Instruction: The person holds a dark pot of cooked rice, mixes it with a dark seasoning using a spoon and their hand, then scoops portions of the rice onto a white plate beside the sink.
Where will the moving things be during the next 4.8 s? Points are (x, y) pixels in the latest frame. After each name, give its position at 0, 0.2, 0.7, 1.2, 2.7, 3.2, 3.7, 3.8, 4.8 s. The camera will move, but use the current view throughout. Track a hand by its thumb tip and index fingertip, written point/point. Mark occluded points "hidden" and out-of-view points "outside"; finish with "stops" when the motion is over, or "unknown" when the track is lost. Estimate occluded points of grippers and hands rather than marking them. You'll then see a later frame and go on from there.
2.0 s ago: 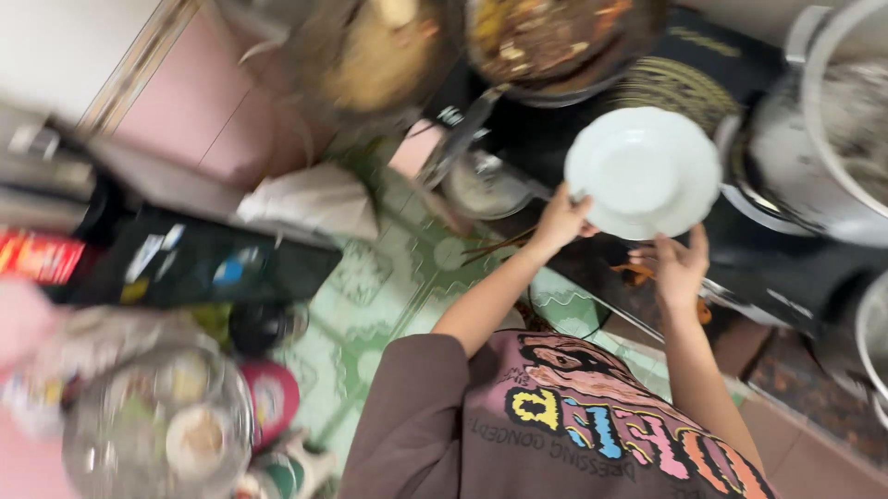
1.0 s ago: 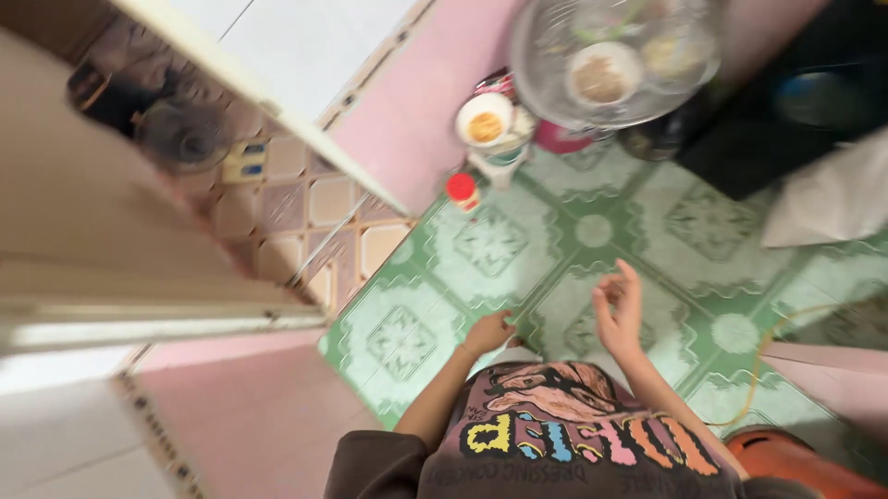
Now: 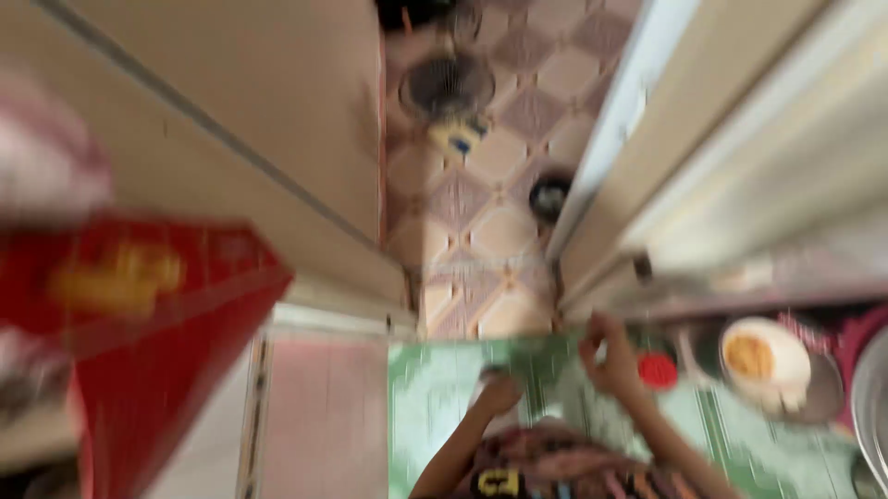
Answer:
dark pot of rice: (551, 197) (551, 197) (551, 197) (551, 197) hidden (535, 392) outside outside outside
left hand: (520, 378)/(519, 368) (467, 331)/(466, 328) (480, 227)/(472, 224) (543, 215)/(537, 223) unknown
right hand: (584, 341)/(594, 315) (550, 292)/(562, 269) (517, 223)/(523, 216) (502, 242)/(501, 234) unknown

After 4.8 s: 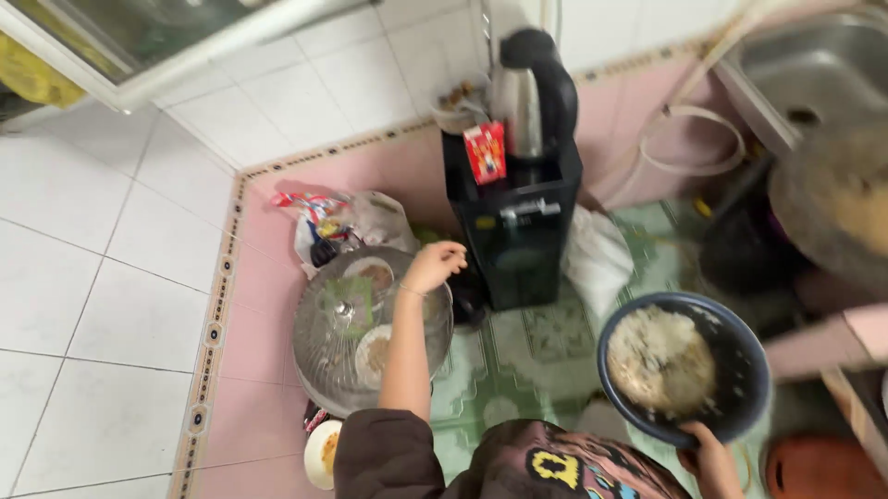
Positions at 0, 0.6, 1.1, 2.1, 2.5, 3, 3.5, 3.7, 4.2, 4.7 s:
dark pot of rice: (683, 369) (675, 246) (664, 228) (709, 203) (855, 204) outside outside outside outside outside
grey rice spoon: hidden (480, 125) (480, 125) (687, 122) (818, 120) outside outside outside outside outside
left hand: (460, 255)/(463, 251) (480, 113)/(476, 122) (459, 124)/(455, 128) unknown
right hand: (686, 417)/(685, 435) (688, 298)/(687, 311) (676, 276)/(676, 286) (713, 255)/(709, 266) (845, 266)/(836, 275) outside/(878, 263) outside outside outside outside

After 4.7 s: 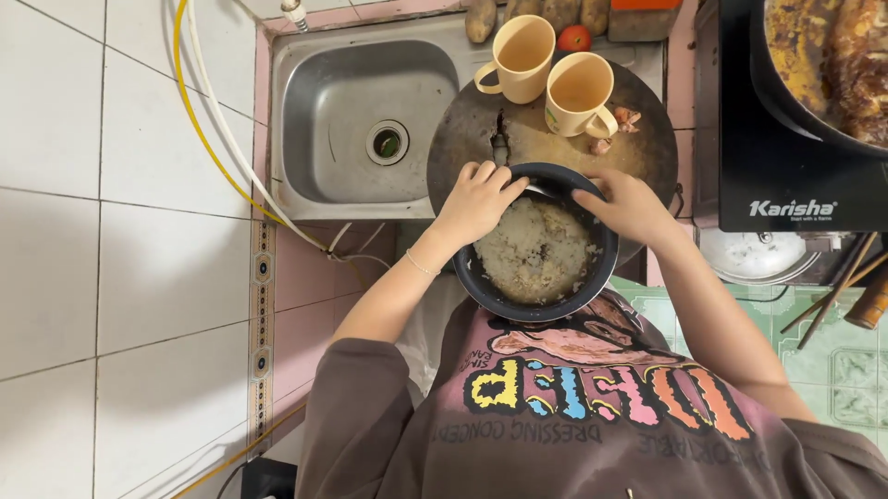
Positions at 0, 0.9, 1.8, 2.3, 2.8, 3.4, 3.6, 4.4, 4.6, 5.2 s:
dark pot of rice: (534, 241) (522, 216) (522, 218) (522, 221) (520, 222) (518, 220) (518, 219) (515, 221) (512, 220) (504, 235)
grey rice spoon: (494, 180) (519, 174) (513, 170) (525, 184) (521, 206) (517, 201) (511, 171) (509, 197) (509, 178) (510, 217)
left hand: (502, 199)/(524, 181) (498, 213)/(509, 166) (488, 217)/(499, 168) (517, 209)/(521, 167) (495, 226)/(505, 194) (487, 223)/(506, 189) (487, 194)/(496, 162) (480, 229)/(491, 192) (486, 202)/(503, 165) (479, 232)/(501, 211)
right hand: (583, 201)/(592, 169) (557, 158)/(552, 141) (559, 162)/(554, 141) (556, 166)/(551, 143) (556, 164)/(551, 140) (554, 166)/(548, 142) (553, 170)/(549, 146) (572, 196)/(581, 176) (551, 174)/(557, 159) (548, 186)/(551, 177)

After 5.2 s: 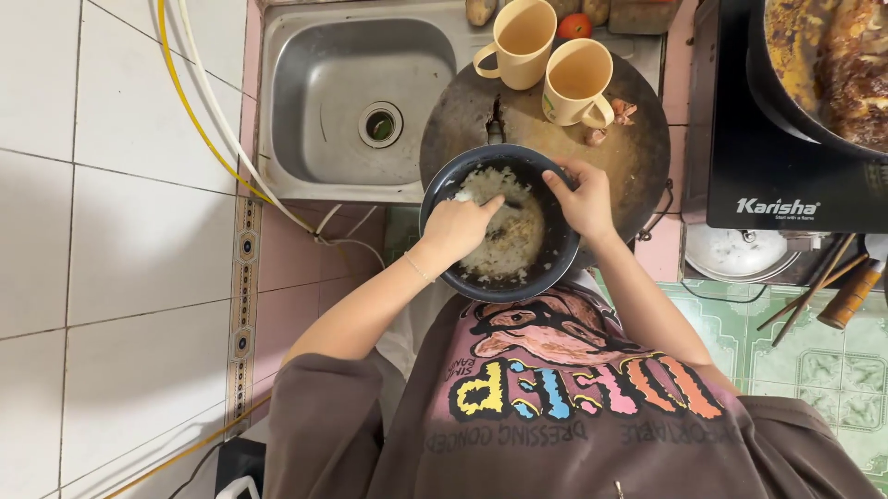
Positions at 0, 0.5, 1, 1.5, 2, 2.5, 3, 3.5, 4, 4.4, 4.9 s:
dark pot of rice: (501, 222) (517, 210) (516, 209) (517, 209) (514, 205) (506, 205) (510, 203) (507, 203) (508, 198) (509, 202) (512, 205)
grey rice spoon: (508, 204) (518, 169) (522, 175) (508, 188) (495, 162) (531, 219) (494, 156) (508, 170) (527, 200) (518, 155) (525, 193)
left hand: (476, 218)/(499, 197) (484, 204)/(508, 167) (486, 194)/(503, 165) (482, 227)/(498, 187) (477, 197)/(487, 161) (490, 230)/(508, 211) (479, 184)/(490, 151) (486, 186)/(504, 175) (501, 212)/(509, 193) (485, 179)/(506, 150) (486, 200)/(505, 177)
right hand: (547, 173)/(551, 165) (568, 164)/(576, 153) (558, 158)/(565, 148) (559, 156)/(572, 144) (547, 156)/(550, 139) (551, 158)/(557, 143) (545, 155)/(546, 134) (546, 156)/(549, 136) (555, 154)/(561, 136) (546, 154)/(547, 133) (544, 151)/(544, 129)

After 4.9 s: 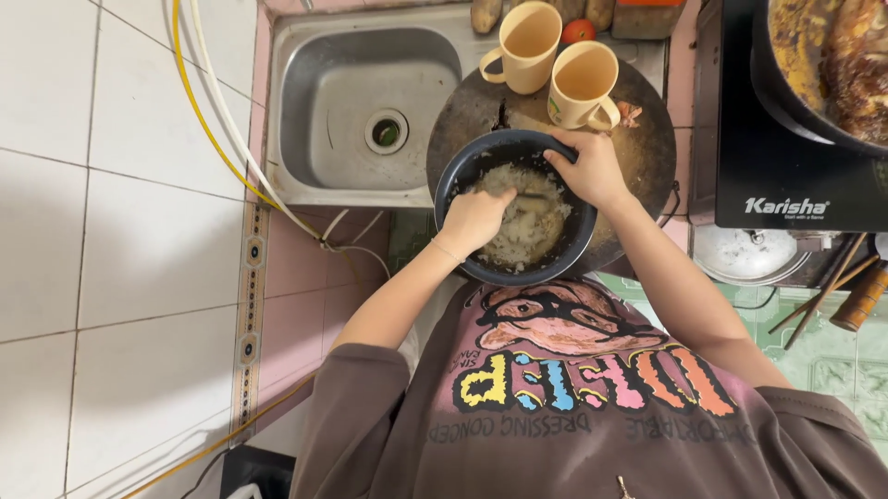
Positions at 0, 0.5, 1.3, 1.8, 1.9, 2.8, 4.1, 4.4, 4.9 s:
grey rice spoon: (529, 195) (540, 215) (516, 173) (541, 199) (536, 190) (500, 170) (490, 169) (484, 174) (511, 187)
left hand: (490, 203)/(509, 180) (498, 215)/(520, 199) (491, 194)/(509, 178) (504, 218)/(525, 205) (510, 205)/(529, 188) (478, 191)/(492, 158) (479, 190)/(477, 163) (476, 193)/(473, 173) (494, 210)/(488, 189)
right hand: (547, 153)/(548, 131) (542, 152)/(541, 130) (540, 154)/(541, 132) (539, 153)/(539, 131) (540, 153)/(539, 131) (551, 170)/(557, 154) (527, 152)/(535, 133) (526, 152)/(530, 137) (533, 155)/(536, 136)

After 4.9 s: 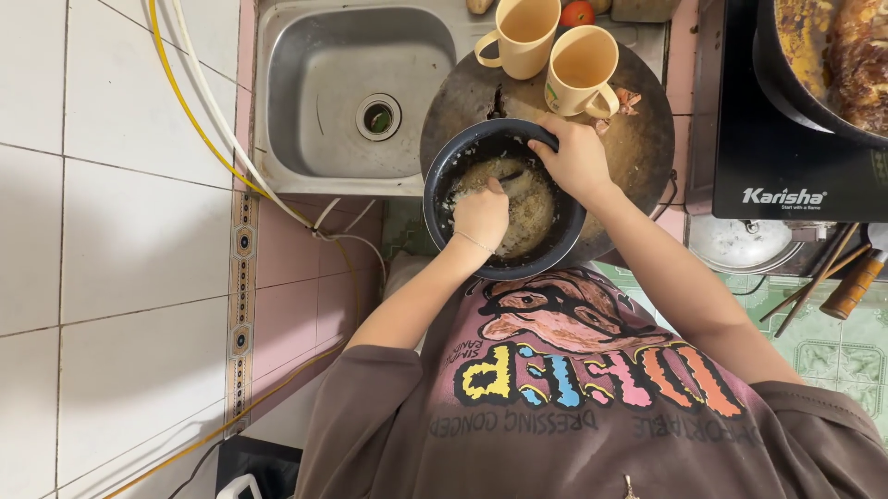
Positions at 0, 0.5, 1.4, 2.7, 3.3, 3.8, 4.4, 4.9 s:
dark pot of rice: (505, 198) (498, 205) (497, 206) (499, 205) (496, 204) (491, 212) (518, 189) (541, 195)
grey rice spoon: (509, 177) (507, 206) (501, 190) (483, 177) (484, 159) (503, 184) (514, 189) (531, 204)
left hand: (492, 201)/(486, 179) (484, 215)/(480, 205) (491, 217)/(488, 218) (481, 200)/(478, 195) (480, 178)/(478, 173) (483, 207)/(487, 207) (491, 207)/(489, 202) (514, 220)/(509, 225)
right hand: (532, 144)/(536, 125) (535, 155)/(544, 141) (532, 154)/(534, 134) (524, 147)/(529, 136) (523, 150)/(528, 136) (526, 164)/(524, 143) (570, 155)/(572, 131) (591, 167)/(600, 146)

